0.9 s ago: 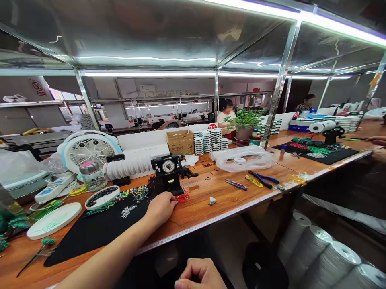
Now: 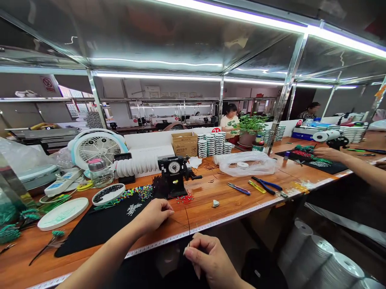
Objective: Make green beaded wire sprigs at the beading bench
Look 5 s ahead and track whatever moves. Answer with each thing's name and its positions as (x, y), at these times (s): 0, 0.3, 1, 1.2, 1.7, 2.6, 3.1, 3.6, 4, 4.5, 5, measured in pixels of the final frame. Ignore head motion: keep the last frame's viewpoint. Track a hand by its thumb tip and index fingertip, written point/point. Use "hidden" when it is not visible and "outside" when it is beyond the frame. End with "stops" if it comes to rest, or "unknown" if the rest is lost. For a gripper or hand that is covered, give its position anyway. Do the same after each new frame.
thin dark wire sprig with beads: (189, 237) (192, 221) (179, 231) (173, 240) (176, 237) (171, 242) (176, 240) (174, 240) (173, 243) (164, 238) (172, 232)
small red bead: (173, 211) (182, 225) (173, 235) (170, 245) hidden hidden hidden hidden hidden hidden hidden
left hand: (175, 213)/(173, 217) (183, 226)/(179, 232) (167, 245)/(171, 235) (167, 254)/(171, 255) (158, 242)/(158, 240) (169, 249)/(171, 260) (174, 246)/(176, 255) (173, 243)/(176, 249) (172, 248)/(173, 255) (153, 239)/(153, 244) (173, 233)/(173, 237)
right hand: (186, 249)/(189, 259) (190, 235)/(191, 243) (178, 235)/(179, 244) (173, 243)/(172, 252) (174, 246)/(172, 258) (172, 242)/(171, 253) (173, 236)/(174, 245) (174, 234)/(175, 248) (174, 234)/(171, 245) (189, 239)/(184, 239) (171, 282)/outside

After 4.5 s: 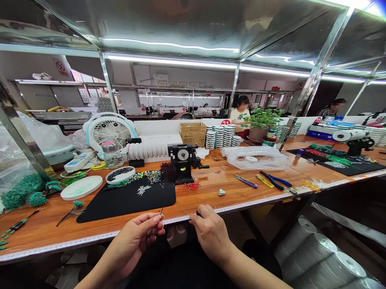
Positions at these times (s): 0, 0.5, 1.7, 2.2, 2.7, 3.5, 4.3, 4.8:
thin dark wire sprig with beads: (172, 217) (180, 212) (181, 200) (183, 202) (184, 201) (182, 212) stops
left hand: (163, 216)/(162, 220) (181, 213)/(181, 216) (179, 202)/(179, 203) (179, 202)/(177, 204) (180, 202)/(182, 202) (181, 213)/(186, 210) stops
right hand: (195, 220)/(190, 220) (179, 253)/(180, 262) (183, 201)/(187, 206) (186, 203)/(185, 207) (192, 205)/(190, 214) (178, 226)/(178, 235) (180, 222)/(181, 233) (178, 227)/(179, 235)

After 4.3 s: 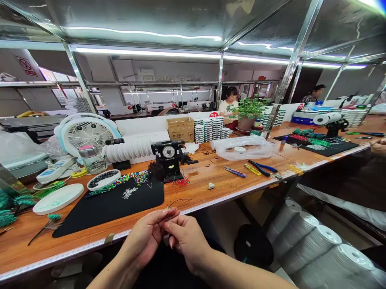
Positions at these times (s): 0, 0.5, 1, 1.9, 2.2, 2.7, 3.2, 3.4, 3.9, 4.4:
thin dark wire sprig with beads: (169, 210) (169, 210) (171, 209) (169, 209) (167, 205) (163, 208) (160, 203) (160, 204) (165, 191) (158, 202)
left hand: (168, 214)/(174, 211) (168, 214)/(173, 211) (169, 213)/(175, 211) (167, 213)/(172, 210) (166, 210)/(169, 208) (168, 208)/(167, 217) (161, 204)/(161, 210) (163, 206)/(165, 214) (162, 205)/(171, 206) (156, 199)/(157, 203)
right hand: (166, 222)/(168, 234) (164, 228)/(165, 236) (165, 225)/(169, 233) (166, 225)/(169, 237) (177, 200)/(172, 203) (165, 204)/(166, 218) (169, 209)/(164, 209) (168, 207)/(162, 209) (166, 190)/(163, 194) (156, 210)/(156, 214)

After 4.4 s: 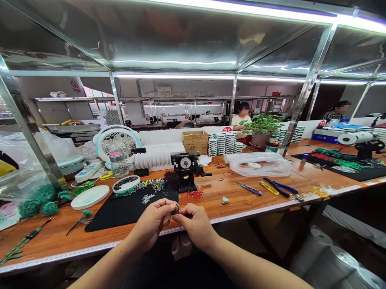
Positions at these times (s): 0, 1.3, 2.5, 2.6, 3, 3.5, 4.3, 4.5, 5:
thin dark wire sprig with beads: (177, 208) (173, 209) (174, 201) (176, 201) (171, 202) (175, 200) (171, 204) (171, 199) (178, 193)
left hand: (176, 205)/(176, 209) (172, 205)/(172, 210) (171, 208)/(178, 209) (170, 209)/(179, 209) (168, 201)/(169, 207) (171, 206)/(177, 208) (170, 205)/(168, 210) (169, 205)/(174, 210) (167, 204)/(178, 202)
right hand: (175, 215)/(174, 220) (175, 213)/(174, 218) (178, 198)/(172, 201) (176, 194)/(174, 198) (170, 208)/(173, 211) (176, 195)/(173, 199) (176, 212)/(171, 216) (176, 201)/(170, 203) (177, 189)/(177, 197)

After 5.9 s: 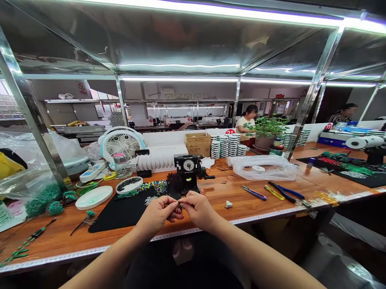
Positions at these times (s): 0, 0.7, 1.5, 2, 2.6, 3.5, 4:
left hand: (181, 202)/(178, 208) (182, 206)/(180, 204) (181, 202)/(179, 203) (184, 202)/(181, 206) (182, 213)/(186, 211) (180, 206)/(178, 210) (183, 205)/(180, 204)
right hand: (182, 203)/(177, 208) (184, 205)/(181, 209) (184, 208)/(181, 211) (185, 212)/(182, 216) (187, 206)/(186, 211) (186, 209)/(183, 214) (187, 208)/(185, 216)

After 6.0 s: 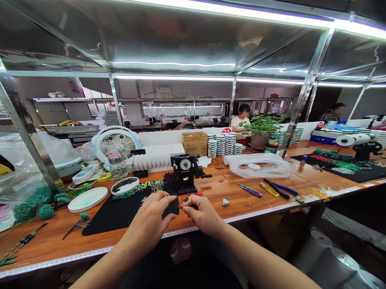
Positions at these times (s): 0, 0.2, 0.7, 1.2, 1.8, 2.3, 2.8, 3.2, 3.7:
thin dark wire sprig with beads: (182, 207) (182, 206) (179, 207) (177, 212) (174, 210) (175, 211) (177, 212) (180, 205) (179, 211)
left hand: (174, 212)/(179, 198) (180, 211)/(184, 201) (178, 207)/(179, 211) (176, 210)/(178, 212) (175, 212)/(178, 221) (176, 213)/(177, 223) (177, 214)/(180, 224) (173, 215)/(181, 212) (177, 211)/(178, 215)
right hand: (184, 208)/(183, 212) (184, 208)/(184, 212) (184, 205)/(184, 206) (180, 214)/(180, 220) (182, 215)/(172, 214) (180, 205)/(174, 210) (182, 211)/(179, 211) (181, 204)/(181, 207) (186, 201)/(185, 204)

